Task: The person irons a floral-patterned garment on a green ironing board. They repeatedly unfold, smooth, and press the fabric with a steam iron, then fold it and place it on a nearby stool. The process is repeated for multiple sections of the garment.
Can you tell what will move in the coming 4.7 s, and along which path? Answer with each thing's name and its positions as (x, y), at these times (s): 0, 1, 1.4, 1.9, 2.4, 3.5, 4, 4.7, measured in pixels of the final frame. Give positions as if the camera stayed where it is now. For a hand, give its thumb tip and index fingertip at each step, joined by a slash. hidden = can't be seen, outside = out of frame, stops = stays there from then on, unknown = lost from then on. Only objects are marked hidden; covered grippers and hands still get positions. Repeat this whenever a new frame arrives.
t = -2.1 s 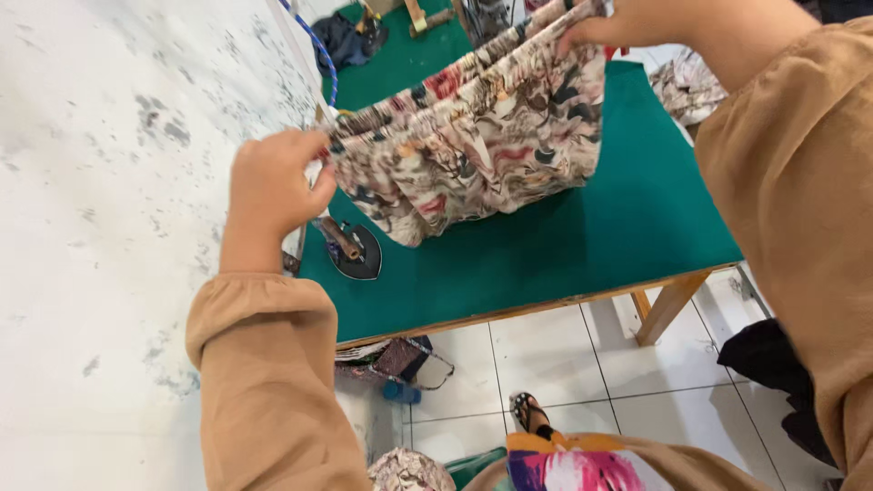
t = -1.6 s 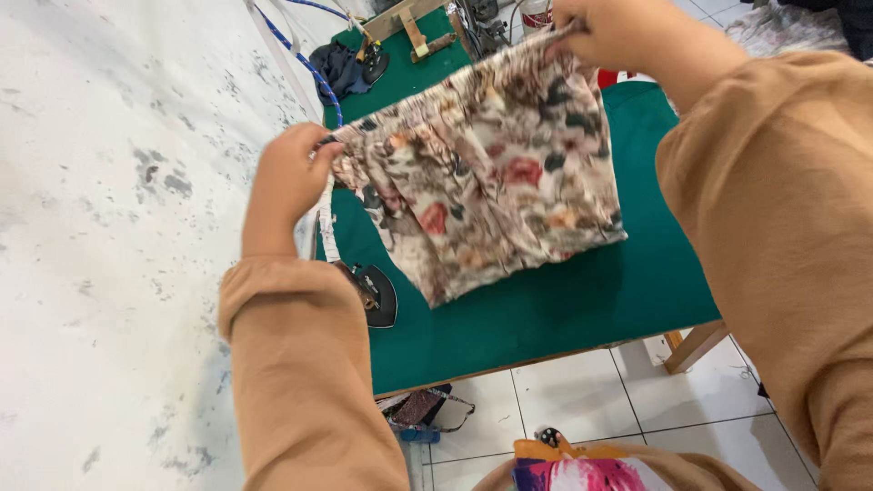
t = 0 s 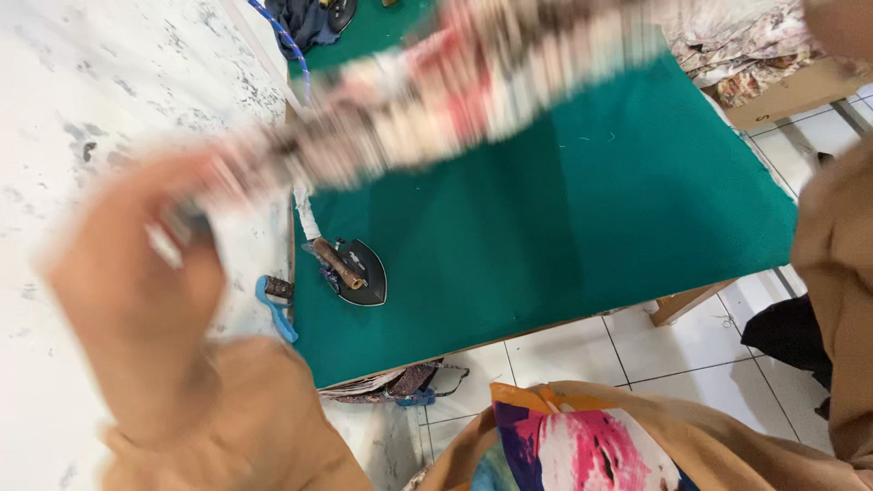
floral garment: (443, 95) (562, 319) (549, 289) (519, 259) (509, 197) (512, 228) (514, 213) (510, 213)
left hand: (186, 236)/(199, 187) outside outside (431, 432)/(420, 425) (396, 247)/(382, 241) (451, 311)/(446, 293) (442, 348)/(438, 338) (431, 335)/(432, 338)
right hand: (663, 82)/(642, 45) (773, 476)/(746, 462) (778, 436)/(752, 419) (732, 379)/(740, 372) (588, 170)/(580, 159) (622, 267)/(624, 274) (644, 255)/(645, 259) (658, 253)/(658, 256)

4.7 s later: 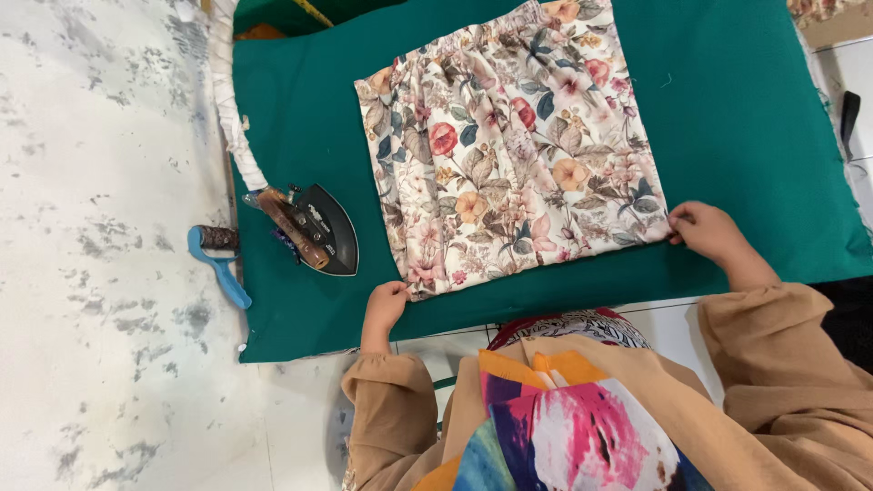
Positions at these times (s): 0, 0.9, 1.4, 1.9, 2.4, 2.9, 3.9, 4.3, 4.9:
floral garment: (511, 150) (514, 152) (514, 155) (514, 152) (509, 145) (510, 149) (511, 153) (508, 177) (509, 165)
black steam iron with wooden handle: (311, 229) (311, 229) (311, 229) (311, 229) (311, 229) (311, 229) (311, 229) (321, 228) (456, 285)
left hand: (407, 286)/(408, 287) (399, 290)/(392, 292) (428, 294)/(421, 300) (409, 297)/(402, 300) (457, 263)/(448, 255) (454, 206)/(444, 188) (335, 282)/(337, 262) (313, 229)/(315, 220) (471, 297)/(471, 269)
right hand: (671, 218)/(669, 219) (670, 225)/(677, 227) (667, 233)/(680, 236) (694, 213)/(711, 216) (630, 210)/(628, 199) (551, 175)/(549, 160) (613, 227)/(604, 218) (646, 234)/(669, 231) (640, 233)/(667, 220)

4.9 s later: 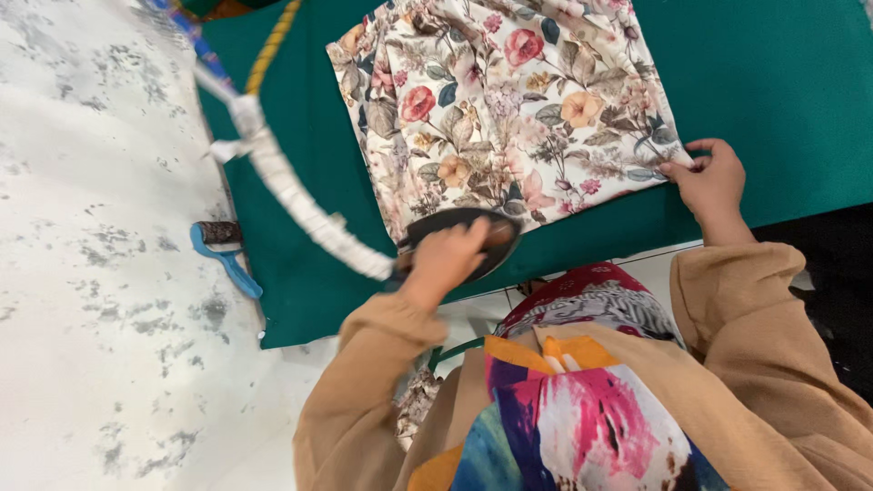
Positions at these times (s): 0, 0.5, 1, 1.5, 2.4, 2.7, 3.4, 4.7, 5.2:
floral garment: (507, 109) (494, 113) (508, 108) (508, 108) (508, 108) (509, 132) (526, 149) stops
black steam iron with wooden handle: (461, 245) (510, 219) (570, 199) (384, 228) (299, 231) (299, 231) (299, 231) (299, 231) (324, 181)
left hand: (480, 256)/(475, 227) (530, 236)/(528, 213) (601, 225)/(604, 187) (410, 225)/(383, 210) (492, 258)/(496, 235) (561, 256)/(572, 223) (374, 302)/(378, 264) (452, 304)/(439, 279) (325, 185)/(320, 162)
right hand: (661, 167)/(691, 148) (668, 175)/(679, 172) (679, 198)/(680, 185) (666, 176)/(695, 162) (572, 92)/(568, 58) (428, 41)/(417, 20) (422, 113)/(401, 76) (421, 98)/(397, 78) (495, 275)/(462, 254)

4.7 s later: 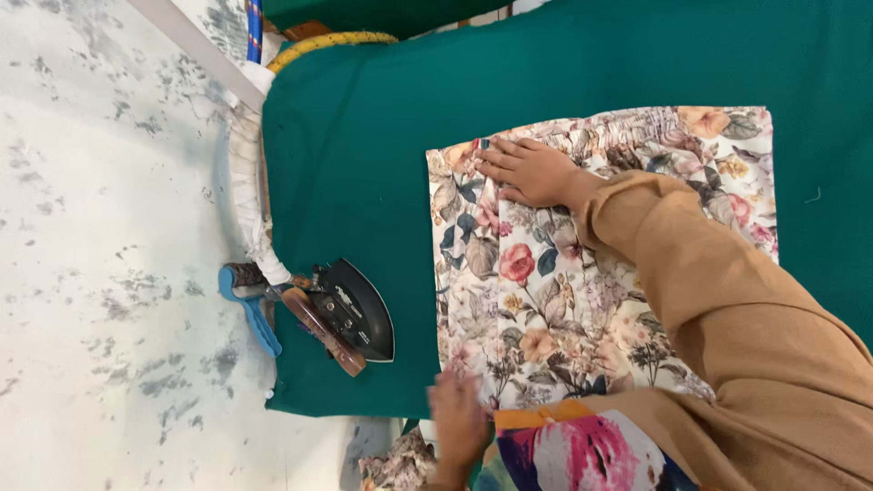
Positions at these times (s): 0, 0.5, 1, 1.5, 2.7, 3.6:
black steam iron with wooden handle: (344, 314) (388, 276) (529, 165) (506, 339) (732, 274) (375, 430)
left hand: (473, 403)/(466, 373) (379, 263)/(382, 240) (522, 194)/(510, 140) (503, 347)/(490, 303) (690, 260)/(668, 224) (725, 427)/(803, 443)
right hand: (499, 192)/(479, 162) (532, 401)/(503, 369) (522, 414)/(496, 396) (645, 420)/(634, 399) (647, 446)/(657, 418) (744, 428)/(752, 420)

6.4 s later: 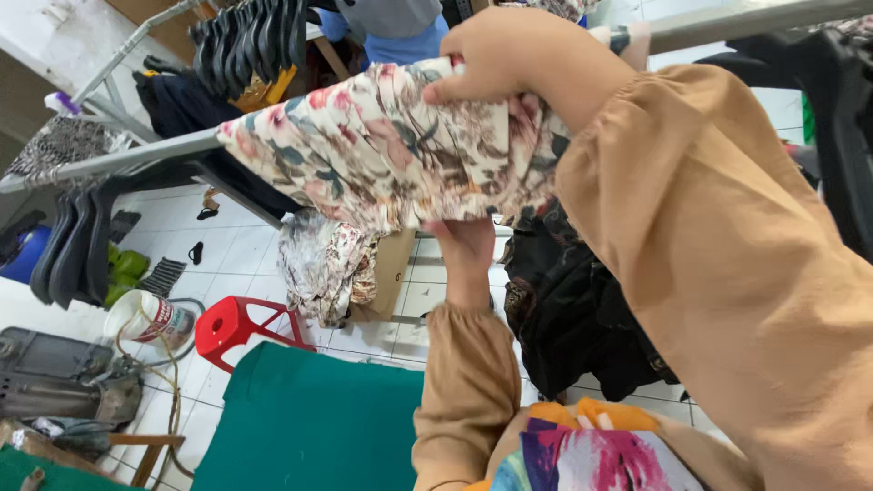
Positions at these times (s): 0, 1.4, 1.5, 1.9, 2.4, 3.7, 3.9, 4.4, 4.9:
left hand: (431, 225)/(449, 173) (533, 313)/(531, 295) (548, 392)/(541, 369) outside outside unknown

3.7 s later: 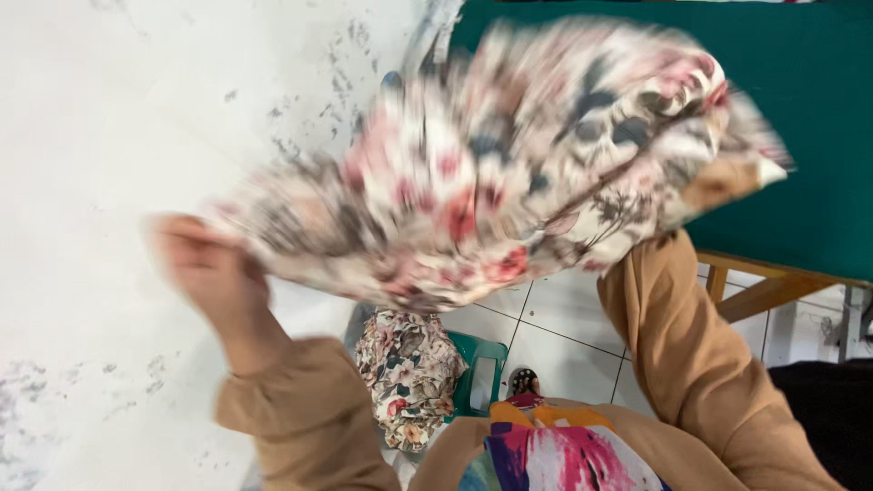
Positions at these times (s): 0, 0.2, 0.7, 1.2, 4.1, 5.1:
floral garment: (498, 177) (588, 189) (712, 302) (655, 348) (609, 59) (631, 182)
left hand: (240, 218)/(233, 214) (439, 304)/(428, 269) (587, 361)/(592, 327) (637, 343)/(650, 326) (375, 118)/(384, 90) (554, 143)/(541, 140)
right hand: (591, 159)/(577, 140) (606, 155)/(584, 137) (866, 120)/(813, 103) (689, 371)/(725, 322) outside (712, 157)/(739, 152)

